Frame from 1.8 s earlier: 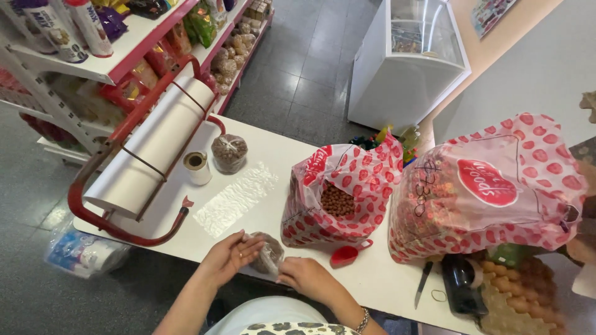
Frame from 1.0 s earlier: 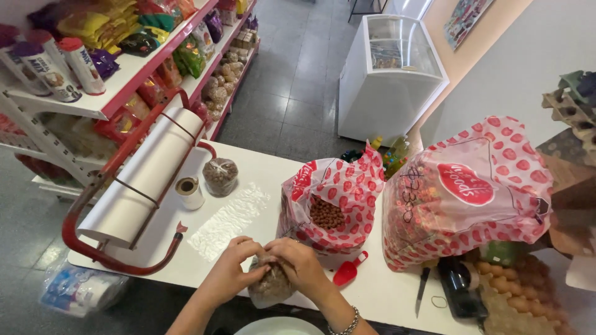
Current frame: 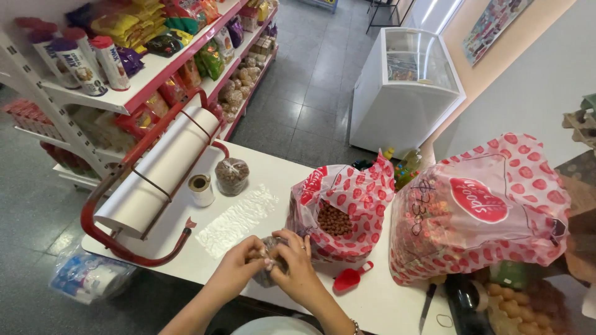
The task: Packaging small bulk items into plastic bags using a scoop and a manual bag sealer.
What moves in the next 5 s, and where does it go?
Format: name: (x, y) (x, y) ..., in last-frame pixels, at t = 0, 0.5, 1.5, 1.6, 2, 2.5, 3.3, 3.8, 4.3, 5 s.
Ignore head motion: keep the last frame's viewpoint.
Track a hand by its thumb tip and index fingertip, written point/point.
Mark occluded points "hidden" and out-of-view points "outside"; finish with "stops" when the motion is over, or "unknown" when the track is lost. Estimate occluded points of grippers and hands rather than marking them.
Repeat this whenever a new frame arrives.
knotted clear bag of brown cereal: (269, 263) (266, 261) (270, 270) (271, 267) (266, 262) (262, 251) (258, 247) (263, 255) (262, 253) (261, 160)
left hand: (269, 261)/(261, 258) (265, 251)/(260, 253) (271, 244)/(266, 250) (274, 248)/(271, 252) (266, 251)/(269, 249) (260, 243)/(273, 230) (257, 253)/(254, 261) (233, 236)/(237, 237) (260, 269)/(272, 245) (272, 184)/(274, 178)
right hand: (271, 266)/(273, 263) (275, 259)/(271, 248) (275, 250)/(274, 244) (279, 246)/(278, 242) (281, 244)/(278, 242) (277, 225)/(269, 228) (258, 269)/(265, 267) (281, 257)/(285, 266) (284, 268)/(285, 280) (322, 291)/(321, 297)

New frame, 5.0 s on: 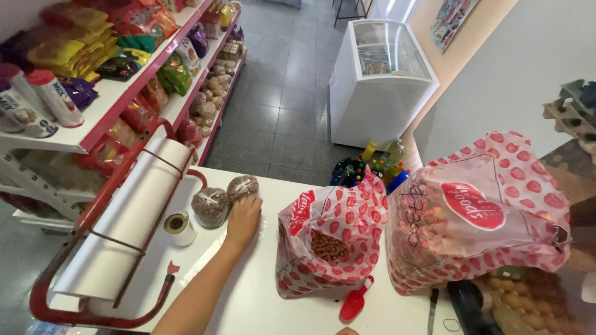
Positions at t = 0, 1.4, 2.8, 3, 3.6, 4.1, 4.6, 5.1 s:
small open clear plastic bag: hidden (256, 318) (295, 329) outside outside (291, 333) (284, 318) (272, 304)
left hand: (258, 210)/(260, 204) (242, 314)/(245, 317) (271, 334)/outside (285, 328)/outside outside outside (268, 315)/(266, 316) (242, 306)/(266, 292)
right hand: (326, 323)/(326, 330) (253, 306)/(279, 313) (297, 307)/(292, 295) outside/(287, 294) (310, 300)/(309, 313) outside outside/(290, 328) (370, 306)/(363, 297)

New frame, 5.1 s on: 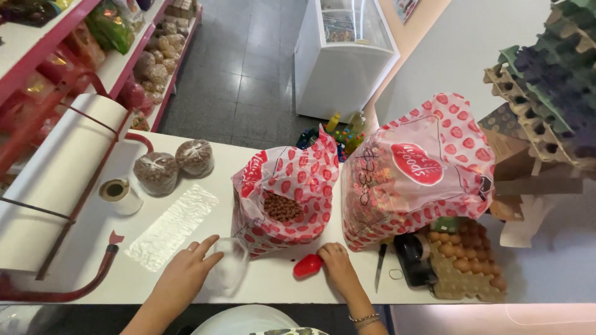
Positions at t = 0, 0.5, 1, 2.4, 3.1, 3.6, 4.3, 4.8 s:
small open clear plastic bag: (226, 266) (236, 265) (238, 264) (237, 262) (231, 260) (232, 263) (227, 254) (223, 258)
red plastic scoop: (309, 265) (293, 219) (274, 210) (238, 246) (281, 212) (280, 217) (279, 226) (224, 260)
left hand: (195, 270)/(220, 254) (226, 259)/(223, 262) (227, 254)/(238, 255) (222, 276)/(213, 283) (216, 244)/(229, 232) (234, 231)/(239, 211) (212, 260)/(220, 254) (211, 265)/(215, 249)
right hand: (324, 262)/(317, 255) (311, 228)/(309, 217) (279, 208)/(276, 209) (258, 254)/(255, 242) (298, 223)/(294, 224) (278, 205)/(280, 206) (293, 239)/(297, 236) (252, 267)/(251, 264)

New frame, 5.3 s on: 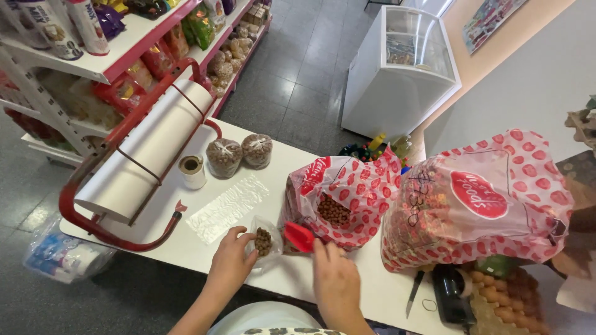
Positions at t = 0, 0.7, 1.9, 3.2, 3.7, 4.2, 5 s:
red plastic scoop: (301, 237) (322, 207) (335, 230) (268, 222) (310, 245) (344, 214) (336, 215)
left hand: (256, 252)/(254, 237) (306, 202)/(302, 169) (264, 254)/(262, 239) (249, 246)/(250, 236) (254, 243)/(256, 233) (304, 228)/(295, 181) (286, 228)/(287, 200)
right hand: (322, 260)/(319, 240) (321, 208)/(320, 208) (345, 247)/(339, 243) (277, 239)/(282, 240) (327, 259)/(326, 259) (344, 219)/(342, 224) (341, 218)/(338, 231)

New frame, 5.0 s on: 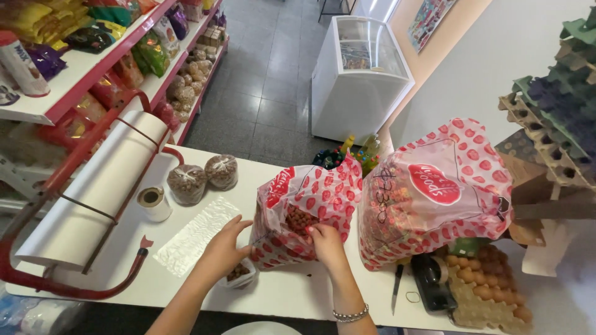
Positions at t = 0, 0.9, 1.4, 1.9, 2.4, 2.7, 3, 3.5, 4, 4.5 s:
red plastic scoop: (305, 226) (268, 261) (248, 253) (317, 224) (293, 219) (300, 225) (303, 225) (301, 239) (240, 262) (263, 239)
left hand: (253, 250)/(252, 220) (231, 279)/(230, 252) (233, 284)/(230, 249) (256, 235)/(253, 210) (278, 243)/(267, 203) (254, 246)/(243, 206) (233, 263)/(230, 237) (238, 286)/(231, 264) (231, 287)/(224, 258) (217, 260)/(207, 259)
right hand: (311, 228)/(310, 242) (286, 271)/(282, 282) (267, 270)/(264, 247) (329, 242)/(329, 230) (293, 221)/(288, 217) (307, 231)/(305, 224) (311, 238)/(305, 234) (316, 260)/(311, 248) (264, 280)/(255, 255) (260, 271)/(271, 262)

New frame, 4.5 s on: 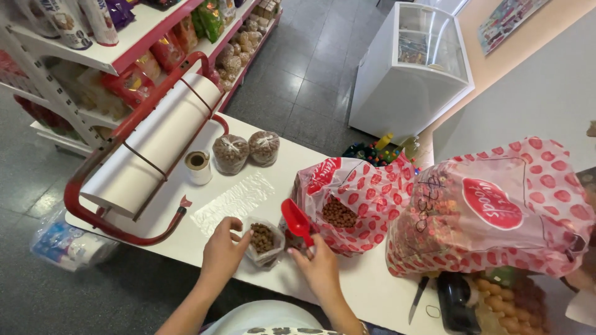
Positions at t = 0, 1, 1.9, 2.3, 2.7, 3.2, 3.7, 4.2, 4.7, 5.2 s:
small open clear plastic bag: (264, 242) (276, 251) (271, 251) (271, 251) (271, 251) (272, 248) (273, 247) (269, 248) (274, 249) (279, 254)
red plastic scoop: (297, 221) (302, 229) hidden hidden (333, 219) (340, 223) (319, 246) (274, 243) (334, 250) (329, 216)
left hand: (251, 232)/(242, 229) (262, 240)/(264, 238) (302, 229)/(298, 191) (308, 226)/(299, 184) (296, 231)/(289, 190) (267, 246)/(266, 221) (267, 257)/(262, 235) (259, 261)/(261, 237) (262, 248)/(263, 240) (329, 218)/(307, 190)
right hand: (289, 251)/(301, 244) (303, 248)/(308, 247) (341, 222)/(341, 226) (315, 217)/(314, 214) (335, 224)/(335, 222) (348, 240)/(348, 252) (334, 267)/(331, 277) (295, 257)/(293, 248) (352, 277)/(349, 255) (327, 229)/(330, 225)

